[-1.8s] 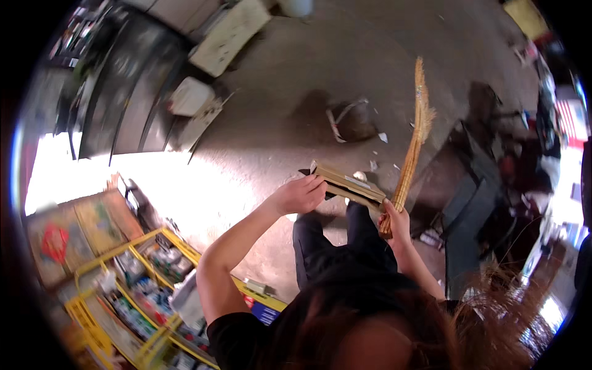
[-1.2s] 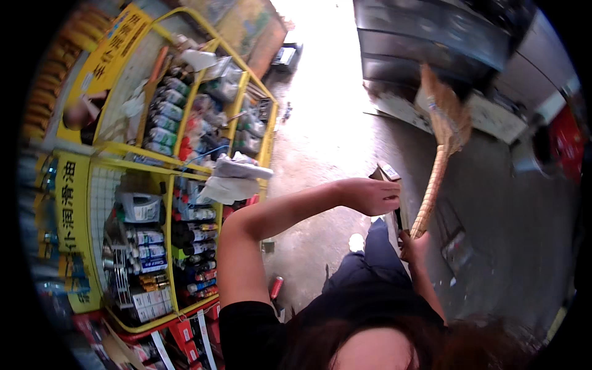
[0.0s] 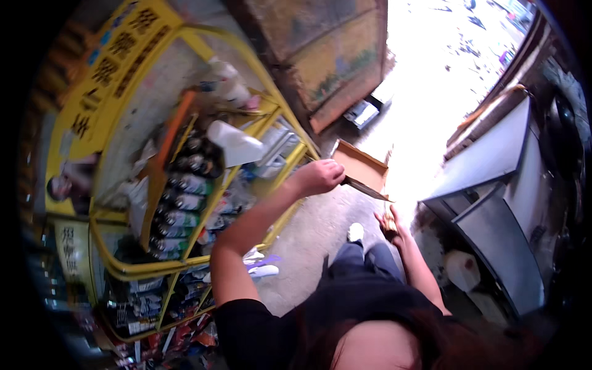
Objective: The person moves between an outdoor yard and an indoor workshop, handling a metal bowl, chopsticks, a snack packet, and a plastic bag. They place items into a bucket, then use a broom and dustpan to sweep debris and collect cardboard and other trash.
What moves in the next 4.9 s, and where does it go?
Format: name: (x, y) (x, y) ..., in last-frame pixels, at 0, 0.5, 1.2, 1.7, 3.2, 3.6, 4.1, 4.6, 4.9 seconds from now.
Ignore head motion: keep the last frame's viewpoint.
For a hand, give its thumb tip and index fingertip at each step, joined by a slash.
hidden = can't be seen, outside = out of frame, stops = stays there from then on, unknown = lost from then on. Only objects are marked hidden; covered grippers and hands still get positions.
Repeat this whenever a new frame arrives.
straw broom: (388, 199) (417, 138) (463, 94) (453, 83) (354, 149) (345, 168) (379, 123) (428, 96) (444, 83)
flat brown cardboard box: (361, 170) (390, 106) (458, 38) (415, 39) hidden hidden hidden hidden hidden
left hand: (331, 181)/(332, 178) (366, 100)/(368, 98) (447, 31)/(448, 30) (405, 41)/(402, 41) (147, 285)/(161, 265) (157, 357)/(159, 303) outside outside outside
right hand: (391, 206)/(382, 216) (419, 142)/(416, 149) (452, 105)/(447, 110) (452, 97)/(449, 102) (362, 142)/(364, 148) (357, 152)/(360, 160) (387, 141)/(388, 149) (426, 104)/(426, 113) (446, 91)/(444, 97)

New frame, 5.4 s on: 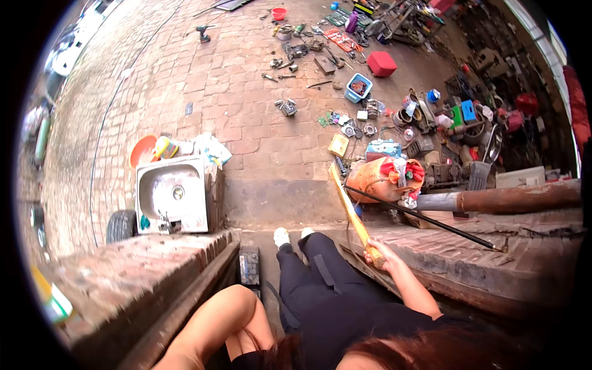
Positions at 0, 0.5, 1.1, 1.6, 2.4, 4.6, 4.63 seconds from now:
straw broom: (350, 208) (350, 136) (374, 64) (399, 42) (409, 25) (433, 30) (433, 30)
right hand: (368, 240)/(366, 247) (363, 152)/(359, 160) (378, 80)/(370, 82) (398, 47)/(393, 49) (407, 27)/(403, 26) outside/(468, 0) (465, 3)/(466, 2)

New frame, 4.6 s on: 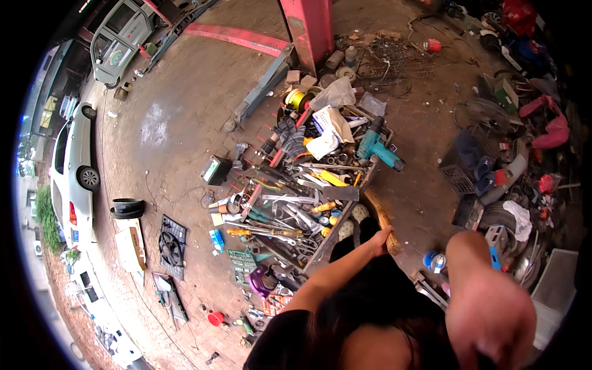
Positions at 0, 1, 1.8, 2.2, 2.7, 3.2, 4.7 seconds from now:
straw broom: (380, 213) (377, 221) (343, 343) outside outside outside outside
white paper tissue: (322, 144) (346, 158) (325, 314) (302, 363) outside outside outside
left hand: (394, 229)/(398, 233) (385, 226)/(390, 225) (352, 341)/(354, 332) outside outside outside outside
right hand: (491, 349)/(495, 348) (353, 155)/(353, 152) (328, 334)/(325, 335) outside outside outside outside

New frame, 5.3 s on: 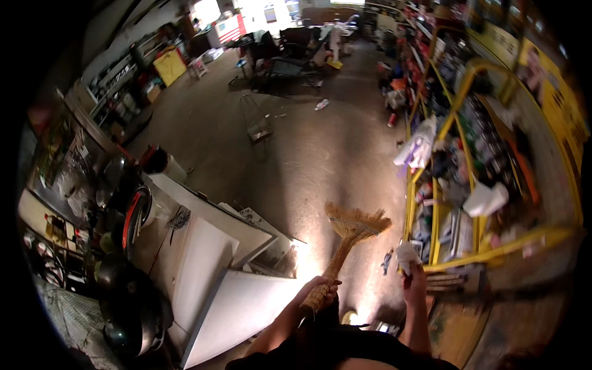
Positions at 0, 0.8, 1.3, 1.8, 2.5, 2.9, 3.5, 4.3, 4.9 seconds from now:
straw broom: (342, 250) (262, 115) (245, 92) (261, 84) (289, 75) (279, 91) (253, 91) (260, 100) (241, 116)
white paper tissue: (406, 256) (279, 117) (265, 102) (257, 109) (250, 116) (241, 108) (215, 114) (218, 117) (222, 115)
long-handled metal dustpan: (258, 130) (258, 130) (258, 130) (260, 129) (262, 128) (256, 120) (228, 125) stops
left hand: (327, 280)/(339, 284) (271, 120)/(279, 122) (266, 102)/(266, 108) (252, 106)/(251, 110) (251, 113)/(254, 117) (238, 108)/(239, 109) (215, 113)/(214, 114) (216, 115)/(215, 117) (221, 112)/(219, 116)
right hand: (413, 263)/(411, 261) (283, 114)/(287, 116) (263, 105)/(265, 105) (283, 74)/(284, 77) (292, 51)/(297, 58) (273, 97)/(273, 97) (242, 100)/(245, 100) (260, 100)/(263, 100) (235, 122)/(239, 122)

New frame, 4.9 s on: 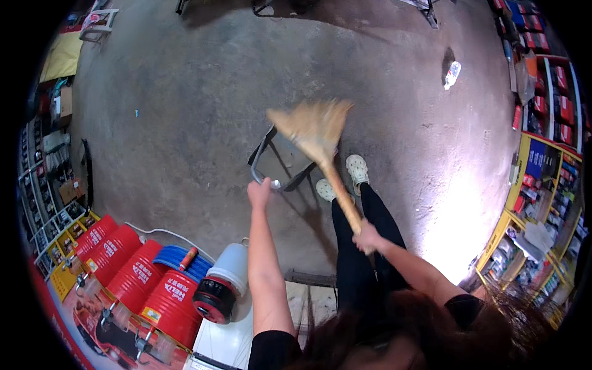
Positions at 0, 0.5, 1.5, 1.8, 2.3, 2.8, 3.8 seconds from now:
straw broom: (326, 165) (345, 116) (311, 118) (250, 125) (209, 169) (157, 128) (174, 172)
white paper tissue: (276, 184) (269, 197) (282, 231) (291, 264) (298, 277) (229, 220) (280, 162)
long-handled metal dustpan: (282, 160) (286, 166) (237, 205) (223, 237) (211, 259) (170, 228) (235, 244)
left hand: (267, 179)/(264, 185) (259, 197)/(260, 202) (271, 233)/(277, 233) (283, 270)/(288, 267) (297, 286)/(300, 284) (234, 230)/(236, 225) (298, 170)/(295, 161)
right hand: (357, 237)/(363, 227) (381, 211)/(387, 193) (388, 198)/(397, 193) (367, 154)/(373, 143) (217, 112)/(211, 104) (146, 86)/(143, 81) (151, 108)/(149, 104)

